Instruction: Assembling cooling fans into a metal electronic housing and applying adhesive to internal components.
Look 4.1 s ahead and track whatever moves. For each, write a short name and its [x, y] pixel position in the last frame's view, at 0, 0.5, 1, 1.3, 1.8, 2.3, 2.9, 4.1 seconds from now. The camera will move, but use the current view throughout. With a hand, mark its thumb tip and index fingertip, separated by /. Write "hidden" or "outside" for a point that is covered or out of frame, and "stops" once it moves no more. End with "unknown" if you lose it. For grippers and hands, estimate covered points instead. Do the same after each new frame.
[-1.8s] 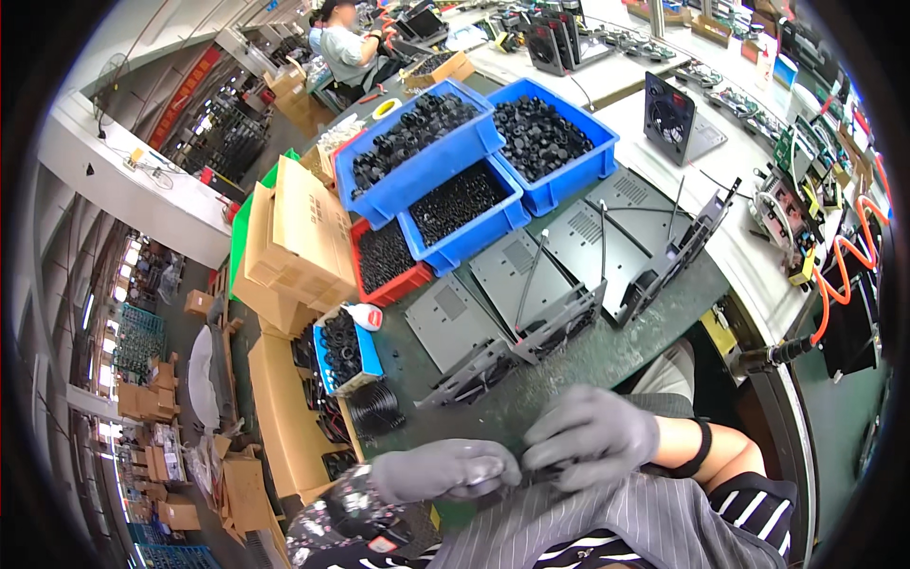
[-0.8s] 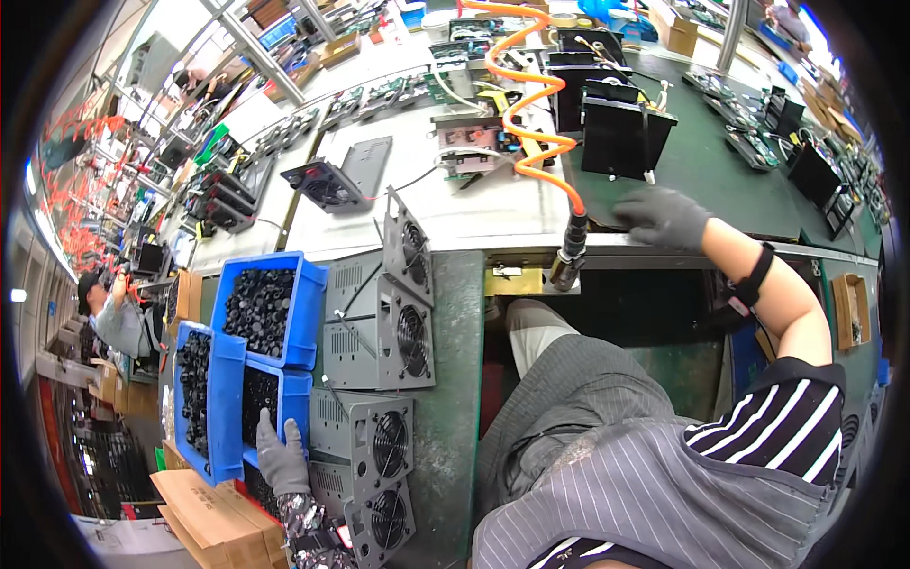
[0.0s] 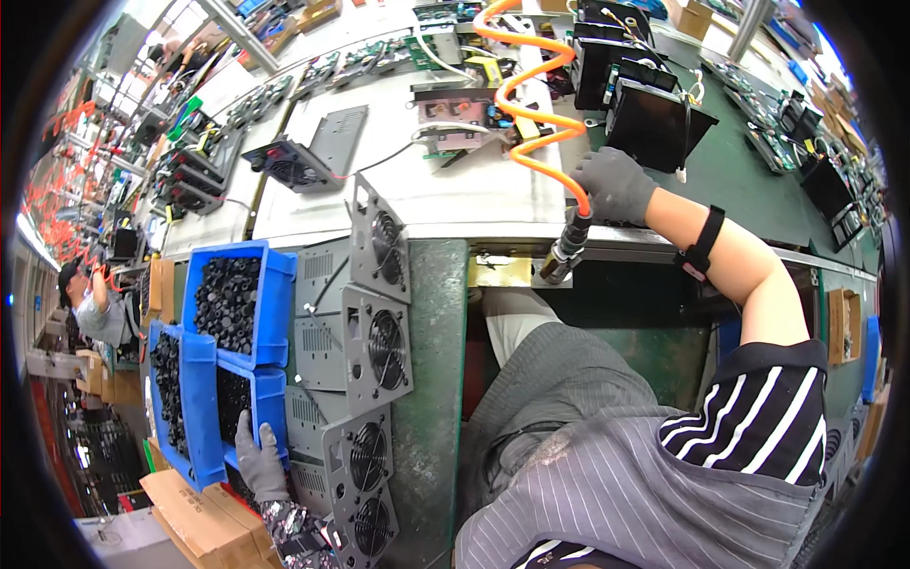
left hand: [265, 426]/[244, 415] [262, 425]/[242, 413] [265, 433]/[249, 421] [264, 436]/[249, 429] [263, 429]/[250, 423] [221, 447]/[215, 429] outside [425, 433]/[392, 405]
right hand: [573, 218]/[590, 192] [594, 169]/[618, 170] [576, 110]/[580, 78] [582, 119]/[579, 98] [574, 105]/[560, 83] [626, 130]/[613, 74] [451, 439]/[410, 456] [629, 189]/[634, 178]

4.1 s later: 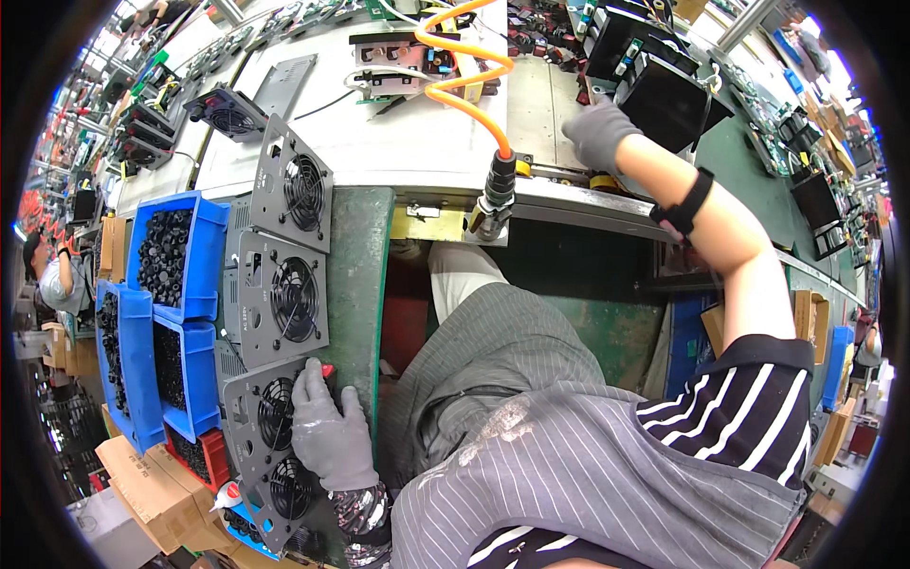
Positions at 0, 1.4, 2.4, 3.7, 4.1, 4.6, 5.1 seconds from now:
grey metal fan housing panel: [284, 188] [284, 188] [284, 188] [317, 207] [332, 221] [344, 216] [360, 202]
red rocker switch: hidden hidden hidden [333, 185] [312, 190] hidden hidden
left hand: [345, 392]/[311, 362] [244, 421]/[208, 370] [288, 229]/[253, 200] [297, 202]/[280, 201] [321, 213]/[290, 198] [330, 186]/[304, 175] [358, 157]/[315, 170]
right hand: [582, 151]/[590, 141] [444, 88]/[433, 82] [579, 161]/[584, 154] [345, 210]/[343, 169] [347, 195]/[334, 179] [341, 175]/[324, 161] [360, 135]/[343, 108]

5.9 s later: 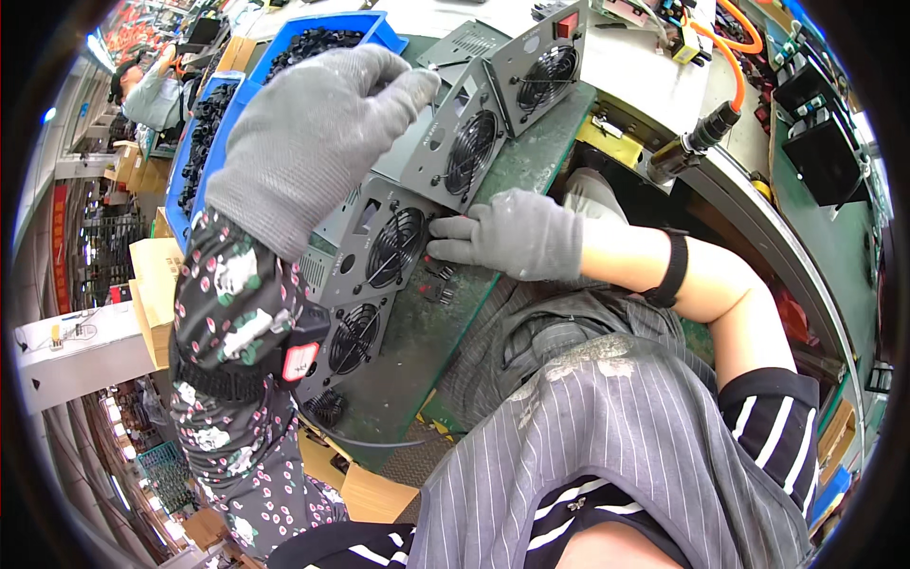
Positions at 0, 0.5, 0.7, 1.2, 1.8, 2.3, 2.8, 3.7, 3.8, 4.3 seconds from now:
grey metal fan housing panel: [452, 142] [453, 134] [451, 123] [454, 134] [473, 155] [466, 159] [425, 147] stops
grey metal fan housing panel: [378, 239] [378, 239] [378, 239] [378, 239] [378, 239] [378, 239] [378, 239] [376, 236] [375, 231] [385, 221]
red rocker switch: [432, 256] [486, 116] [474, 104] [471, 113] [490, 94] [468, 104] [465, 103] [457, 102] stops
red rocker switch: [441, 273] [441, 273] [441, 273] [441, 273] [441, 273] [441, 273] [441, 273] [404, 257] [398, 251] [385, 246]
left hand: [429, 81]/[399, 84] [449, 149]/[412, 119] [486, 163]/[419, 144] [489, 149]/[415, 146] [472, 125]/[415, 142] [479, 129]/[414, 147] [447, 108]/[387, 115] [338, 259]/[324, 255] [344, 260]/[328, 255] [392, 261]/[345, 263]
right hand: [491, 251]/[445, 244] [484, 147]/[487, 101] [470, 124]/[482, 96] [488, 110]/[485, 112] [482, 82]/[449, 48] [488, 108]/[457, 72] [481, 99]/[469, 68] [437, 263]/[398, 243] [426, 254]/[391, 237] [417, 217]/[390, 215]

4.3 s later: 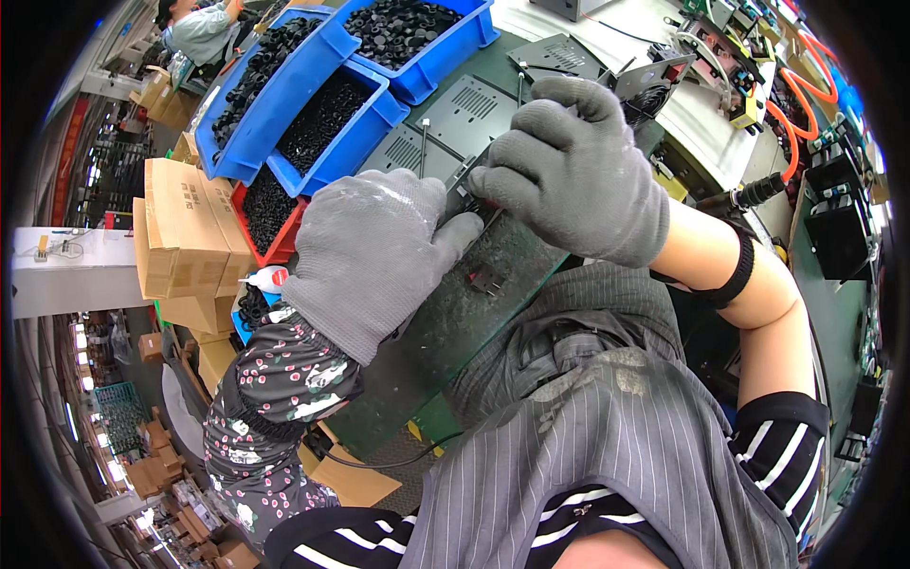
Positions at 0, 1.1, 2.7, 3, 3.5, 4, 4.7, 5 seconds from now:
grey metal fan housing panel: [626, 81] [626, 81] [626, 81] [626, 81] [626, 81] [626, 81] [578, 74] [578, 74]
grey metal fan housing panel: [483, 114] [483, 114] [483, 114] [483, 114] [483, 114] [483, 114] [522, 133] [523, 134]
grey metal fan housing panel: [448, 192] [429, 188] [429, 188] [429, 188] [429, 188] [429, 188] [457, 216] [460, 217]
grey metal fan housing panel: [482, 274] [482, 274] [343, 272] [361, 287] [388, 300] [379, 265] [395, 269] [398, 281]
red rocker switch: [675, 70] [675, 70] [675, 70] [675, 70] [675, 70] [675, 70] [621, 44] [625, 46]
red rocker switch: [588, 97] [588, 97] [588, 97] [588, 97] [588, 97] [588, 97] [566, 99] [571, 100]
red rocker switch: [483, 206] [476, 173] [476, 173] [476, 173] [476, 173] [476, 173] [502, 208] [504, 214]
red rocker switch: [485, 282] [473, 274] [373, 307] [372, 300] [371, 289] [370, 278] [424, 306] [425, 319]
left hand: [474, 226]/[419, 216] [331, 256]/[323, 250] [416, 308]/[367, 311] [381, 297]/[352, 293] [358, 296]/[342, 299] [413, 273]/[337, 189] [471, 298]/[442, 267] [459, 303]/[425, 265]
right hand: [514, 189]/[492, 179] [493, 290]/[479, 259] [415, 297]/[395, 286] [391, 287]/[378, 269] [375, 282]/[355, 277] [715, 67]/[689, 45] [628, 18]/[598, 24] [632, 42]/[600, 42]

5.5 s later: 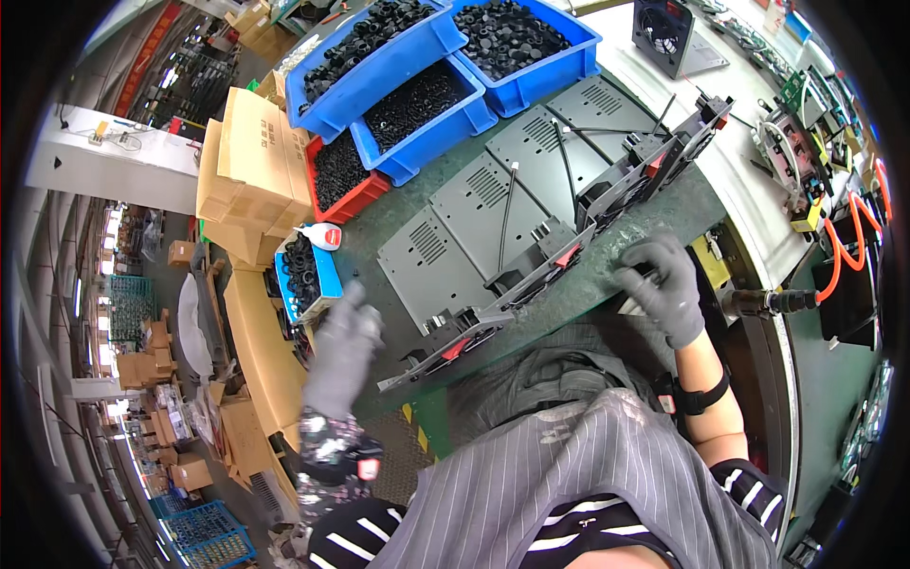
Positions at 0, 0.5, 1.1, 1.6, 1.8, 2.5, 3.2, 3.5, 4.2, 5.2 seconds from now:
grey metal fan housing panel: [441, 299] [431, 273] [422, 280] stops
red rocker switch: [566, 257] [561, 234] stops
red rocker switch: [454, 350] [446, 320] [438, 321] stops
black plastic cable gland: hidden hidden hidden hidden hidden [475, 208] [482, 225] stops
black plastic cable gland: hidden hidden hidden hidden hidden hidden hidden [374, 87] [674, 210] [683, 244]
left hand: [384, 321]/[368, 290] [425, 318]/[411, 279] [359, 59]/[344, 41] [367, 65]/[365, 53] [357, 56]/[355, 49] [492, 218]/[491, 184] [333, 65]/[328, 56] [354, 95]/[376, 81] [259, 260]/[260, 249] [303, 269]/[300, 260]
right hand: [627, 267]/[636, 250] [568, 260]/[592, 251] [590, 266]/[609, 267] [591, 260]/[604, 262] [593, 260]/[607, 263] [595, 257]/[607, 258] [593, 262]/[609, 265] [607, 280]/[610, 267] [657, 247]/[663, 173] [684, 263]/[683, 218]

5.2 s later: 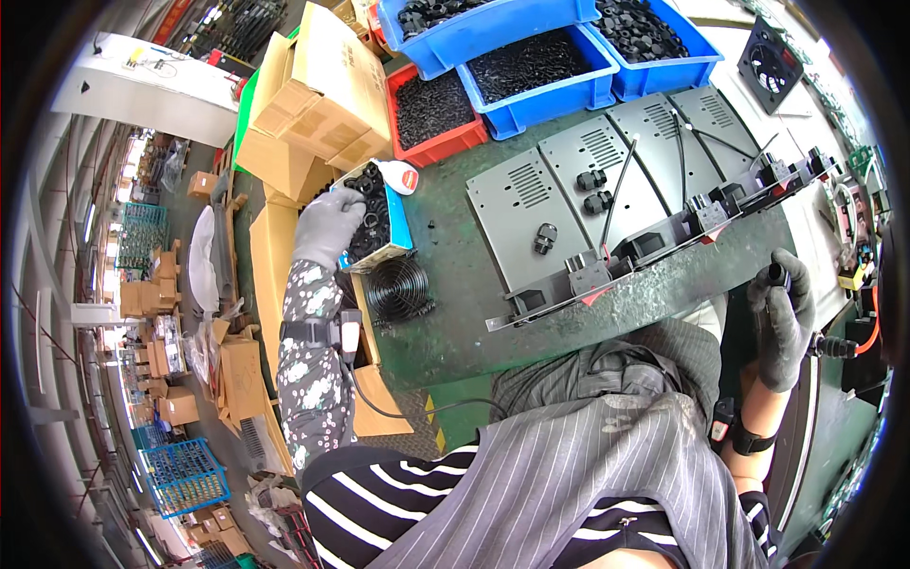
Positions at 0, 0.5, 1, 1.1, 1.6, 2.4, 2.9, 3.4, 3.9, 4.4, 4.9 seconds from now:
grey metal fan housing panel: [754, 154] [754, 154] [754, 154] [754, 154] [754, 154] [754, 154] [771, 167] [774, 168] [774, 174] [776, 172] [781, 175]
black plastic cable gland: [775, 275] [767, 270] [774, 274] [774, 269] [771, 268] [793, 214] [797, 183] [801, 185] [798, 189] [800, 184] [800, 192]
black plastic ring nut: hidden hidden hidden hidden [359, 187] [676, 108] [778, 151] [787, 157] [786, 161] hidden hidden
left hand: [361, 209]/[359, 199] [493, 209]/[491, 197] [398, 197]/[397, 193] [366, 195]/[363, 192] [360, 187]/[356, 179] [673, 95]/[682, 101] [784, 157]/[778, 159] [796, 165]/[788, 162] [793, 160]/[789, 166] [791, 164]/[788, 163] [800, 168]/[797, 173]
right hand: [776, 292]/[776, 250] [771, 287]/[769, 246] [774, 288]/[775, 251] [774, 285]/[776, 248] [770, 284]/[774, 248] [785, 224]/[790, 201] [793, 190]/[800, 180] [800, 191]/[800, 183] [795, 200]/[803, 189] [800, 181]/[797, 193] [796, 186]/[802, 192]

